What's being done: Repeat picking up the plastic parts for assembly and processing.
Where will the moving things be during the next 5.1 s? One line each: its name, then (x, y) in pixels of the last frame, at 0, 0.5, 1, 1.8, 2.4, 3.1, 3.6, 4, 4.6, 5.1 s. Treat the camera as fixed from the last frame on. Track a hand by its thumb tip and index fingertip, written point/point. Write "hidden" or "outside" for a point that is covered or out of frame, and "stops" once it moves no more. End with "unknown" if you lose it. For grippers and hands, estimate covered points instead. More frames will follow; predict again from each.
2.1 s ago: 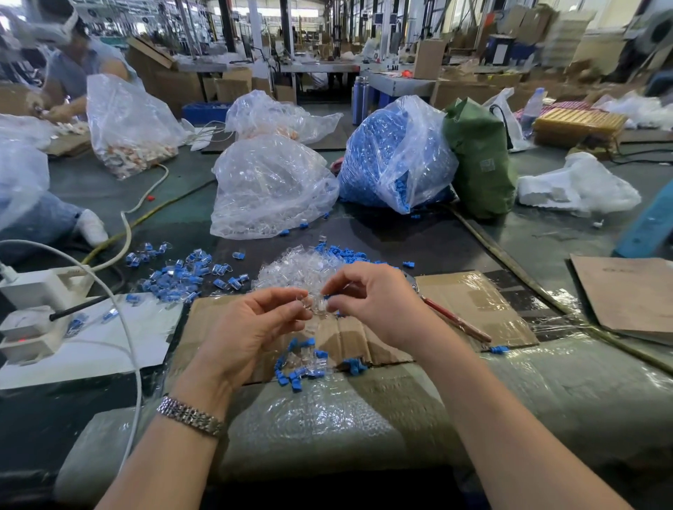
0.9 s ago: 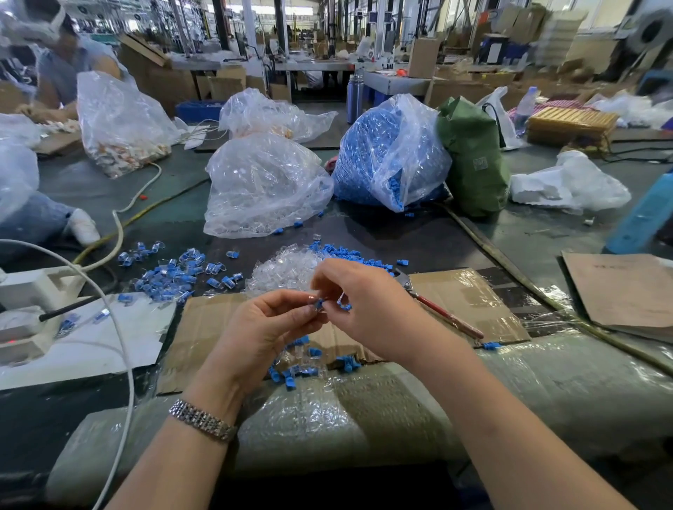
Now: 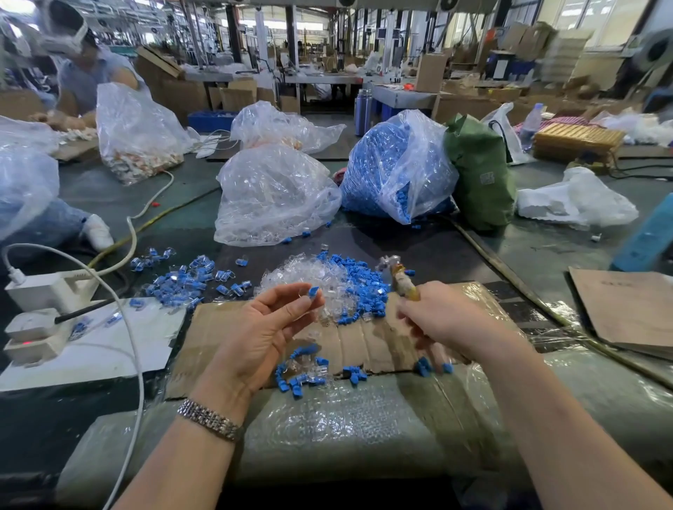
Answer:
pliers with red and yellow handles: (407, 290) (355, 337) (357, 339) (363, 286) (377, 282) (369, 276) (371, 270) (356, 335) (356, 335) (374, 293)
small blue and clear plastic part: (312, 292) (311, 292) (315, 295) (335, 318) (324, 313) (340, 309) (329, 297) (315, 286) (316, 293) (325, 299)
left hand: (306, 306)/(311, 289) (305, 307)/(308, 291) (309, 308)/(311, 292) (329, 322)/(342, 310) (316, 315)/(317, 307) (331, 320)/(339, 310) (320, 308)/(329, 296) (308, 296)/(315, 282) (309, 301)/(315, 288) (315, 310)/(327, 300)
right hand: (398, 304)/(405, 322) (331, 340)/(338, 352) (335, 343)/(341, 359) (340, 306)/(346, 294) (354, 303)/(358, 291) (347, 298)/(351, 282) (351, 270)/(353, 287) (336, 330)/(345, 355) (332, 331)/(340, 351) (338, 315)/(353, 310)

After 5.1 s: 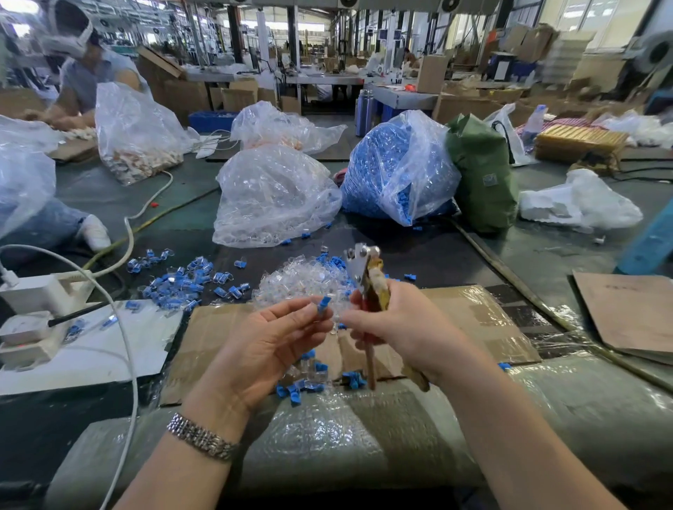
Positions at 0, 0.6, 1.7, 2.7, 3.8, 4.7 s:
pliers with red and yellow handles: (374, 298) (383, 277) (390, 271) (411, 277) (364, 275) (367, 325)
small blue and clear plastic part: (324, 303) (335, 315) (325, 311) hidden hidden hidden
small blue and clear plastic part: hidden hidden hidden hidden (323, 305) (305, 292)
left hand: (314, 314)/(326, 304) (330, 323)/(341, 307) (327, 323)/(323, 291) (300, 291)/(317, 271) (313, 331)/(320, 313) (301, 309)/(306, 286)
right hand: (337, 320)/(353, 314) (349, 294)/(357, 282) (356, 288)/(367, 276) (378, 287)/(388, 279) (333, 291)/(342, 283) (345, 321)/(351, 344)

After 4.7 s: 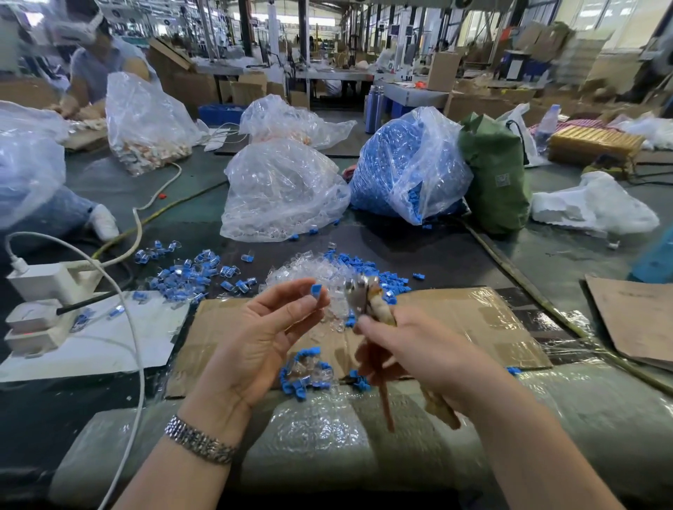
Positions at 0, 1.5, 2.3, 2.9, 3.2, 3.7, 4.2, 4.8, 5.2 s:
pliers with red and yellow handles: (380, 326) (432, 302) (450, 323) (450, 323) (450, 323) (450, 323) (450, 323) (420, 300) (429, 300)
left hand: (312, 307)/(317, 284) (223, 294)/(230, 276) (329, 326)/(323, 320) (316, 322)/(323, 306) (319, 323)/(326, 309) (320, 322)/(322, 308) (326, 326)/(335, 311) (323, 319)/(330, 307) (319, 314)/(324, 301)
right hand: (356, 320)/(361, 345) (419, 309)/(441, 322) (349, 320)/(349, 314) (351, 303)/(350, 304) (336, 302)/(331, 300) (330, 301)/(323, 300) (337, 309)/(333, 311) (401, 304)/(434, 286) (433, 314)/(448, 310)

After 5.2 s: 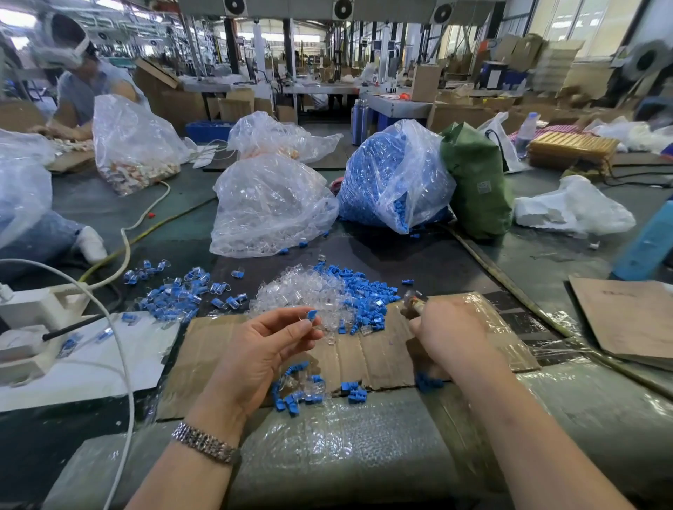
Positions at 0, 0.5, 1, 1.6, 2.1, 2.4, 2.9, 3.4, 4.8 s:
pliers with red and yellow handles: (416, 308) (351, 351) (344, 349) (423, 313) (439, 327) (439, 327) (439, 327) (439, 327) (419, 296)
small blue and clear plastic part: (312, 315) (307, 311) (312, 318) (260, 323) (220, 327) stops
small blue and clear plastic part: hidden hidden hidden hidden hidden hidden (318, 320) (318, 318) (311, 307)
left hand: (307, 328)/(313, 314) (304, 324)/(310, 310) (312, 328)/(315, 312) (287, 320)/(289, 307) (342, 340)/(342, 334) (324, 334)/(323, 331) (313, 328)/(311, 318) (318, 328)/(314, 317) (304, 319)/(310, 307)
right hand: (422, 322)/(437, 317) (332, 357)/(341, 366) (310, 341)/(336, 375) (416, 323)/(440, 321) (379, 321)/(369, 318) (386, 325)/(372, 323) (341, 319)/(342, 315) (323, 317)/(323, 317) (409, 311)/(418, 324)

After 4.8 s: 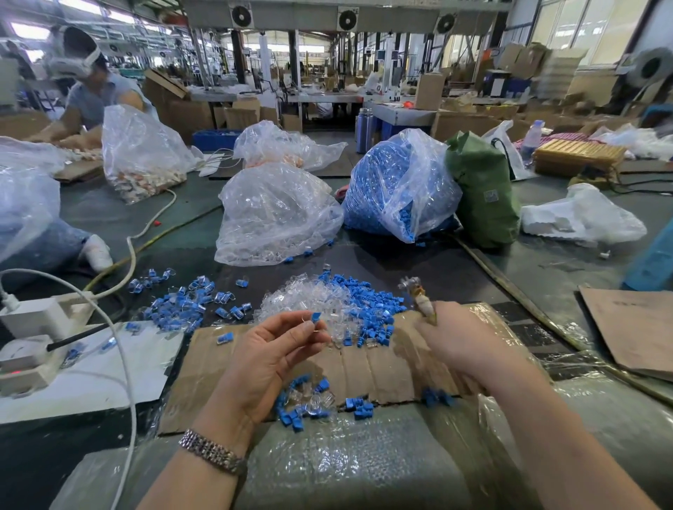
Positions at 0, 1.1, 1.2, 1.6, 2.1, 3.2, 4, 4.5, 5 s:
pliers with red and yellow handles: (426, 308) (361, 335) (392, 315) (430, 329) (448, 344) (448, 344) (448, 344) (448, 344) (425, 332)
small blue and clear plastic part: (316, 318) (291, 316) hidden hidden hidden hidden hidden hidden hidden
left hand: (309, 330)/(315, 318) (295, 326)/(298, 320) (260, 320)/(259, 315) (215, 315)/(202, 300) (310, 373)/(302, 349) (314, 340)/(317, 335) (318, 345)/(320, 332) (321, 353)/(329, 340) (317, 342)/(322, 329)
right hand: (416, 322)/(424, 336) (336, 342)/(360, 361) (371, 322)/(398, 338) (415, 333)/(444, 326) (381, 335)/(377, 329) (383, 336)/(376, 334) (332, 325)/(322, 323) (330, 338)/(326, 335) (421, 345)/(439, 344)

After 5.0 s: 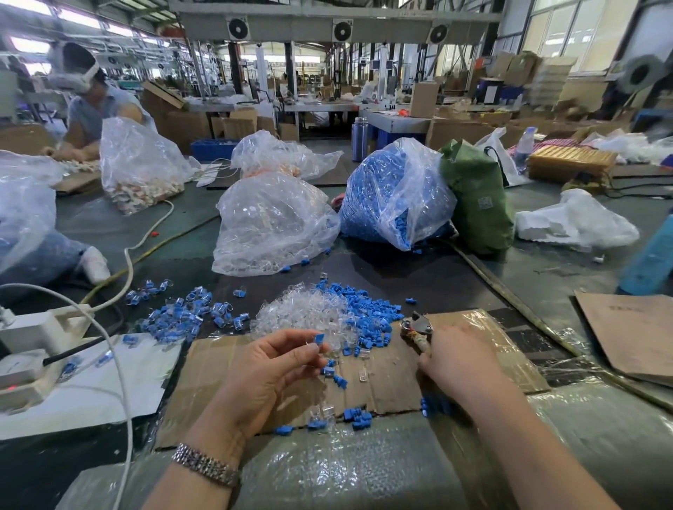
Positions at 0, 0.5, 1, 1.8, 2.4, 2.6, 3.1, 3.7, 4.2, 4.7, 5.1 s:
pliers with red and yellow handles: (423, 340) (354, 370) (351, 375) (420, 334) (438, 352) stops
small blue and clear plastic part: (319, 340) (306, 330) (313, 337) hidden hidden hidden hidden hidden hidden hidden hidden
small blue and clear plastic part: hidden hidden hidden hidden hidden (306, 340) (313, 343) (324, 348) stops
left hand: (315, 352)/(320, 338) (309, 342)/(308, 327) (314, 349)/(317, 335) (300, 348)/(307, 340) (327, 363)/(326, 358) (303, 342)/(306, 339) (312, 330)/(317, 349) (325, 362)/(331, 349) (322, 358)/(327, 335) (323, 362)/(329, 345) (323, 361)/(329, 345)
right hand: (419, 353)/(437, 352) (342, 378)/(350, 388) (320, 368)/(339, 392) (410, 341)/(440, 328) (352, 367)/(357, 356) (337, 350)/(341, 333) (316, 347)/(314, 343) (330, 343)/(327, 353) (328, 342)/(331, 349) stops

